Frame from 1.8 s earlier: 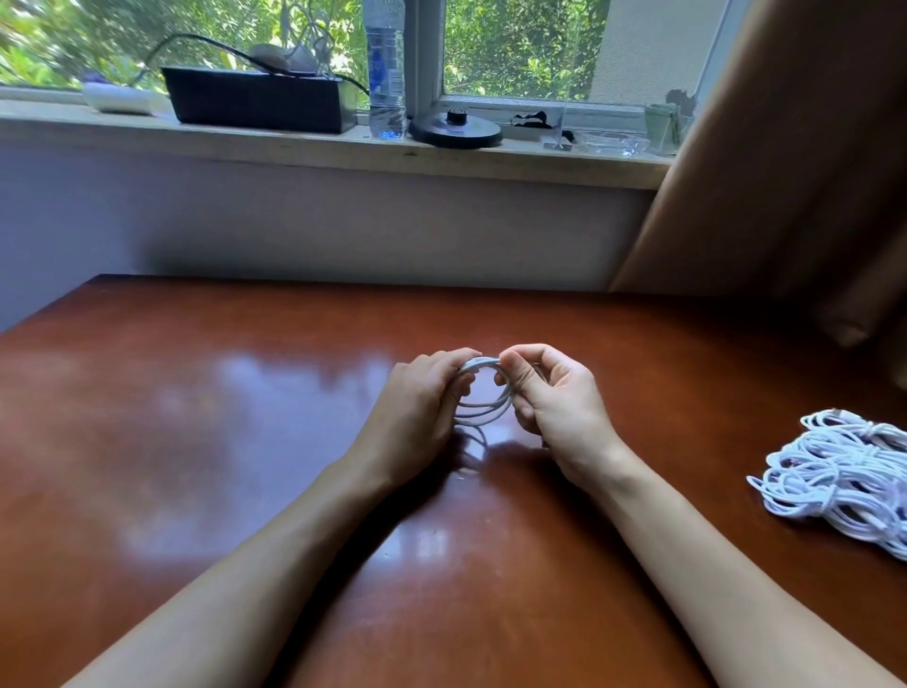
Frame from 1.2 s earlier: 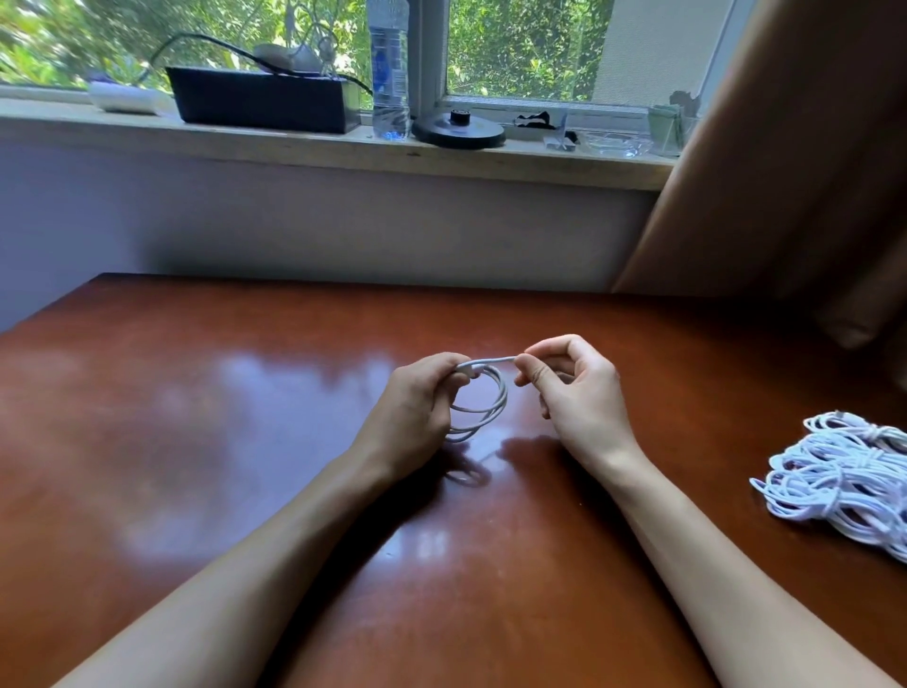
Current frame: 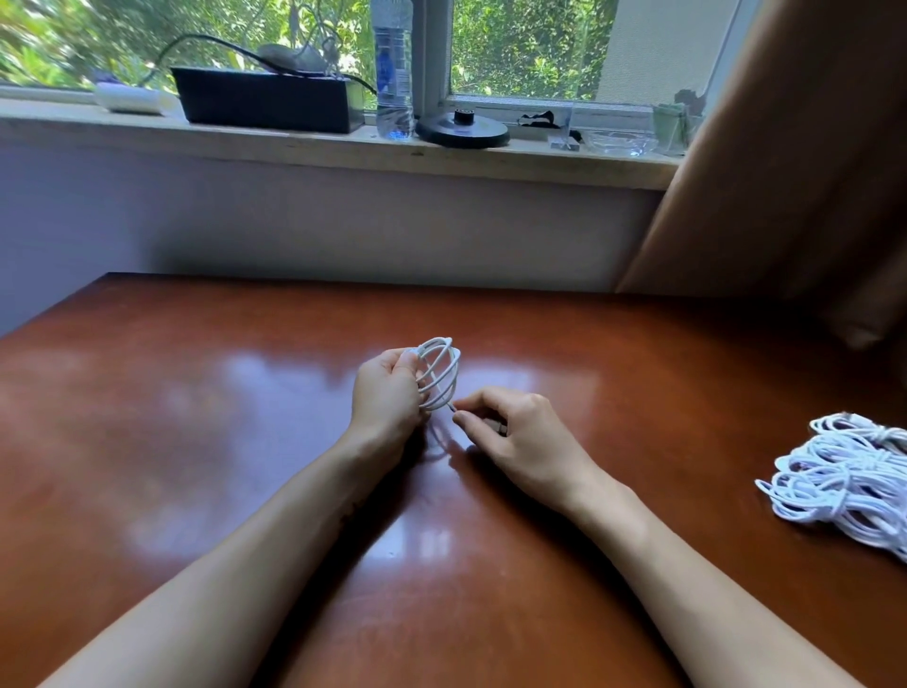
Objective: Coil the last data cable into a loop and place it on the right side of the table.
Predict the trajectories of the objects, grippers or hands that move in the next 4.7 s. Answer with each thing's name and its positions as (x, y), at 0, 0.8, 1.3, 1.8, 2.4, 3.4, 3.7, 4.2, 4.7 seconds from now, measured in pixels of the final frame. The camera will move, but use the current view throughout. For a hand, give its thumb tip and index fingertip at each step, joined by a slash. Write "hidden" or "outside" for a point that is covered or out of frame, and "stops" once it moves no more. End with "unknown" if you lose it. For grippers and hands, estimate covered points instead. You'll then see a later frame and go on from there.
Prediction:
white data cable: (435, 374) (457, 389) (495, 410) (508, 423) (494, 371) (473, 381) (470, 379) (481, 380) (472, 389)
left hand: (411, 355)/(433, 358) (441, 369)/(460, 375) (481, 379)/(489, 392) (489, 401)/(499, 410) (469, 404)/(482, 372) (446, 360)/(463, 369) (448, 361)/(462, 371) (480, 385)/(477, 376) (478, 400)/(463, 387)
right hand: (458, 417)/(454, 413) (484, 386)/(483, 398) (518, 356)/(513, 377) (534, 358)/(527, 395) (517, 363)/(509, 397) (469, 399)/(499, 423) (473, 391)/(487, 410) (498, 373)/(504, 395) (488, 374)/(499, 385)

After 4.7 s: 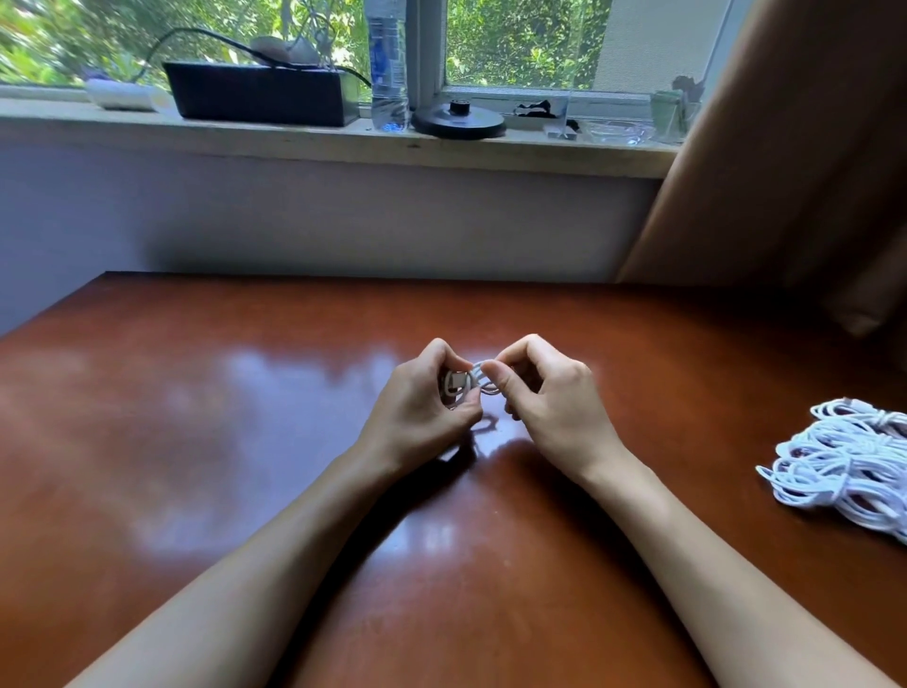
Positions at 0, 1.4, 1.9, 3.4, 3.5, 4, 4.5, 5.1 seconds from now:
left hand: (478, 392)/(463, 379) (472, 381)/(461, 371) (476, 389)/(466, 376) (482, 373)/(475, 378) (482, 371)/(474, 376) (484, 377)/(459, 385) (498, 392)/(476, 406) (486, 389)/(467, 398)
right hand: (487, 365)/(499, 376) (492, 371)/(485, 383) (493, 368)/(490, 389) (487, 375)/(486, 370) (486, 374)/(486, 369) (495, 364)/(485, 354) (496, 374)/(490, 355) (504, 371)/(483, 363)

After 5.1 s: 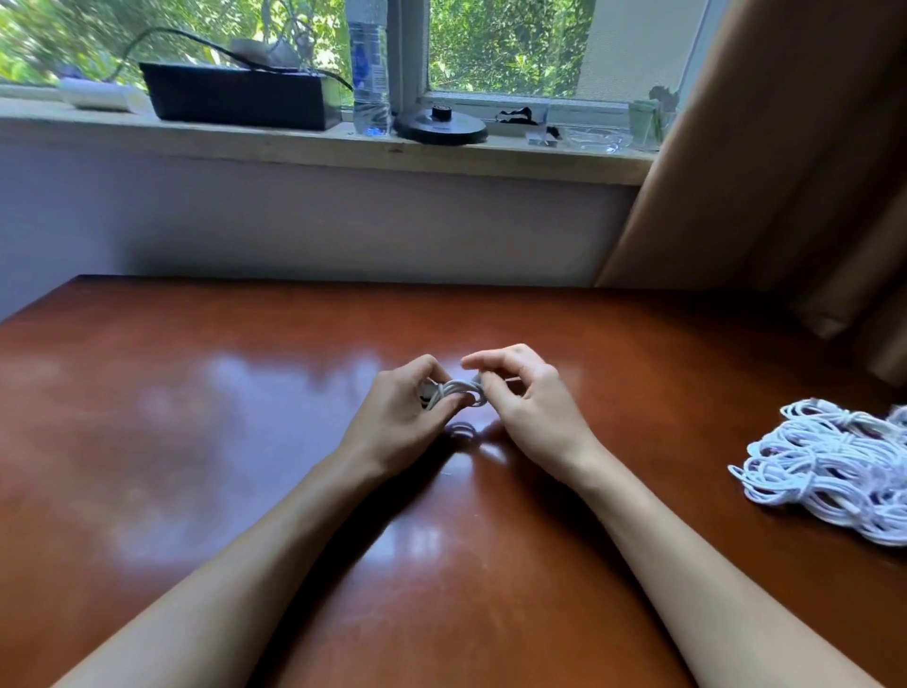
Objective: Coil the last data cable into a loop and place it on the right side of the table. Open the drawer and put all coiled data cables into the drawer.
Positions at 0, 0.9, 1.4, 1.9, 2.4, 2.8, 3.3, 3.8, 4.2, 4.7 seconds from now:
white data cable: (452, 392) (517, 413) (699, 489) (827, 544) (862, 539) (878, 547) stops
left hand: (467, 393)/(447, 401) (521, 418)/(521, 401) (693, 503)/(683, 476) (832, 560)/(806, 525) (868, 548)/(835, 512) (787, 555)/(786, 515) (537, 638)/(536, 590) outside outside outside
right hand: (484, 374)/(464, 367) (543, 416)/(552, 413) (751, 509)/(755, 506) (886, 561)/(889, 553) outside (890, 587)/(887, 554) (671, 640)/(648, 591) outside outside outside

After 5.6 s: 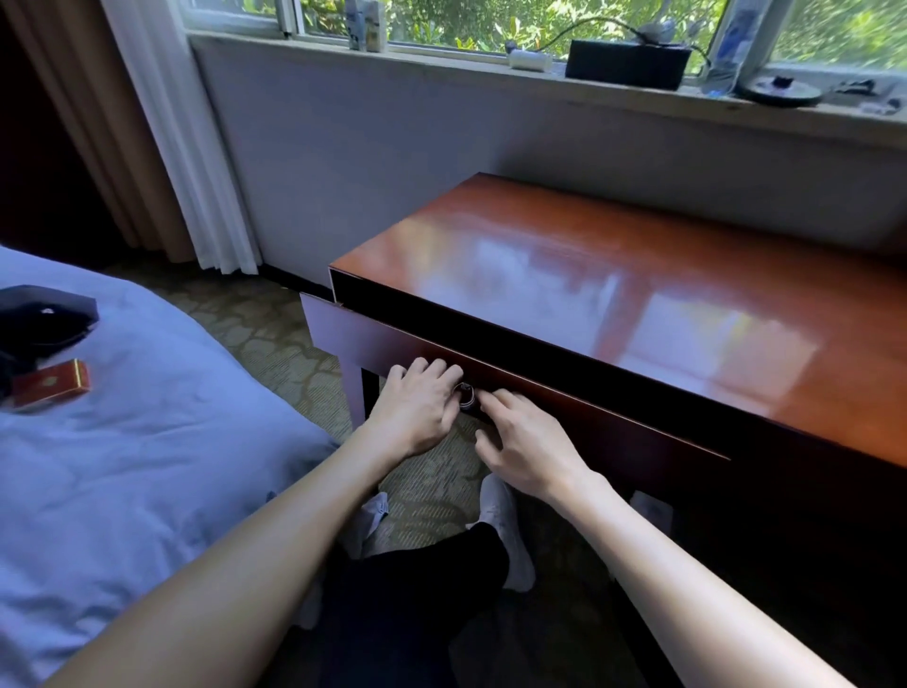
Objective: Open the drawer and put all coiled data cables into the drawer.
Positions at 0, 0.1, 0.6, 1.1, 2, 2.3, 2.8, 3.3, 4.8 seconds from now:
white data cable: outside outside outside outside outside outside outside outside (530, 461)
wooden drawer with ring pull: (469, 392) (461, 401) (422, 454) (411, 477) (367, 434) stops
coiled white data cable: outside outside outside outside outside outside outside outside (596, 481)
left hand: (460, 390)/(454, 380) (451, 403)/(446, 393) (412, 461)/(406, 447) (404, 478)/(405, 453) (887, 430)/(885, 412) outside outside outside (551, 472)/(546, 453)
right hand: (477, 430)/(475, 396) (470, 442)/(467, 407) (425, 515)/(431, 461) (460, 530)/(450, 476) outside outside outside outside (628, 492)/(614, 470)

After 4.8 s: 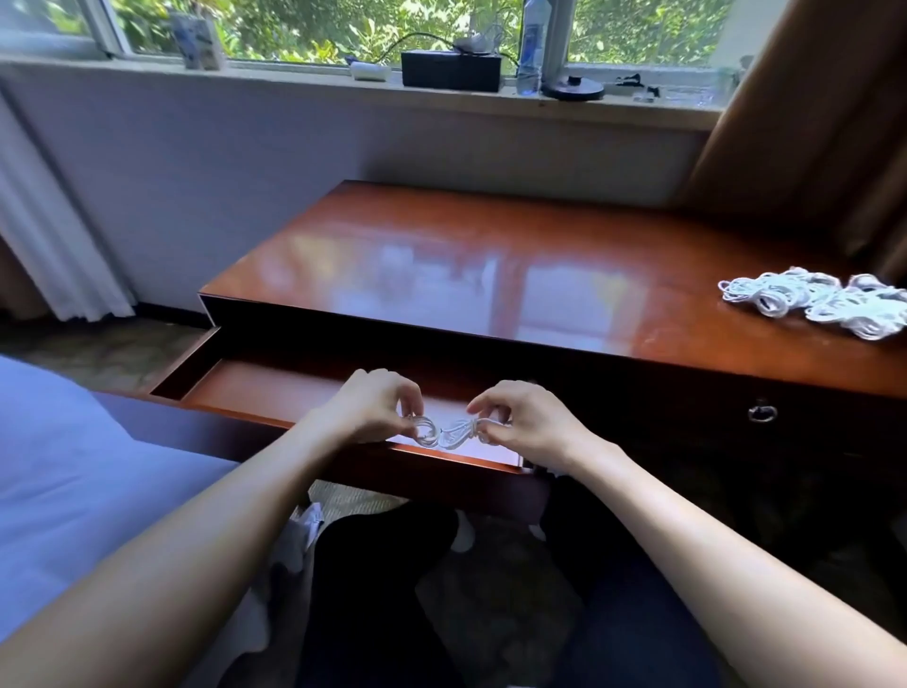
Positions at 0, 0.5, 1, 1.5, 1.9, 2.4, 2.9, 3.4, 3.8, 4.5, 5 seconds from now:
white data cable: (418, 428) (416, 446) stops
coiled white data cable: (468, 430) (463, 449) (468, 457) stops
coiled white data cable: (761, 294) (761, 294) (761, 294) (761, 294) (761, 294) (768, 300) (747, 305) (579, 324) (415, 352) (300, 397) (294, 415)
coiled white data cable: (860, 316) (860, 316) (860, 316) (860, 316) (860, 316) (838, 320) (817, 320) (635, 337) (477, 364) (354, 407) (343, 429)
left hand: (424, 429)/(419, 416) (419, 437)/(417, 432) (493, 395)/(491, 392) (668, 334)/(668, 332) (737, 317)/(744, 303) (763, 306)/(773, 292) (747, 305)/(745, 294) (576, 326)/(578, 314) (412, 347)/(417, 345) (304, 394)/(311, 387) (300, 407)/(304, 401)
right hand: (481, 429)/(469, 415) (481, 446)/(468, 442) (564, 399)/(545, 392) (747, 345)/(730, 336) (813, 325)/(796, 314) (855, 329)/(836, 307) (829, 323)/(821, 312) (646, 340)/(640, 326) (484, 364)/(475, 353) (360, 406)/(351, 399) (349, 422)/(338, 419)

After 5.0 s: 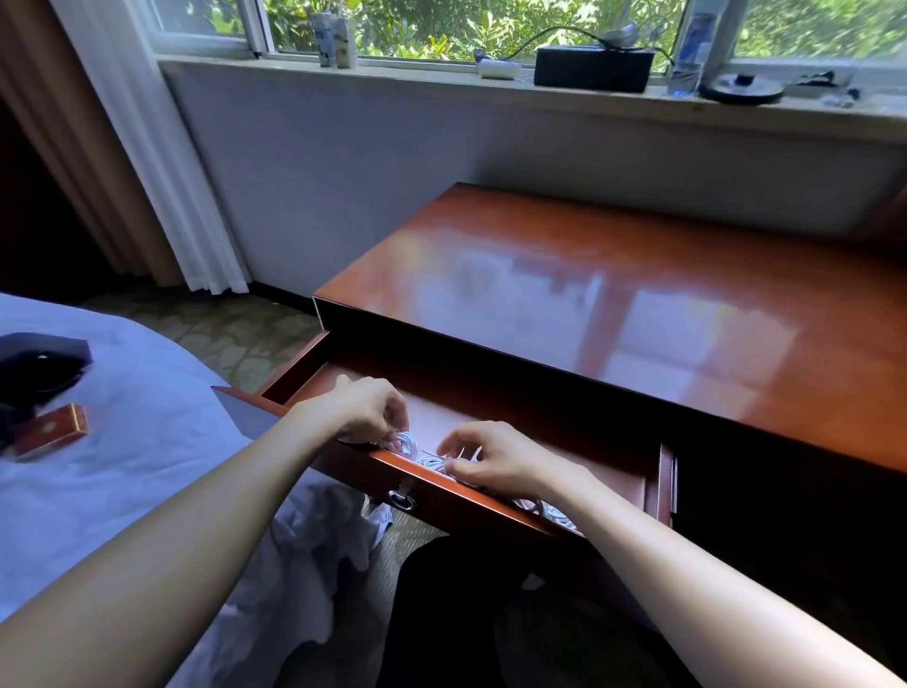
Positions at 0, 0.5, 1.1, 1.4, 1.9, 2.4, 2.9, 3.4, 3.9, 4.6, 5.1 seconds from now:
coiled white data cable: outside outside outside outside outside outside outside (798, 402) (568, 409) (530, 469) (532, 492)
coiled white data cable: outside outside outside outside outside outside outside (893, 424) (637, 417) (587, 495) (588, 510)
left hand: (400, 433)/(404, 426) (441, 411)/(448, 410) (692, 390)/(703, 381) (827, 400)/(840, 387) outside outside outside (840, 401)/(838, 392) (582, 410)/(569, 406) (544, 467)/(538, 458) (549, 486)/(544, 474)
right hand: (451, 463)/(439, 456) (504, 444)/(488, 426) (831, 424)/(804, 398) outside outside outside outside outside (665, 433)/(658, 420) (608, 501)/(598, 492) (609, 511)/(599, 504)

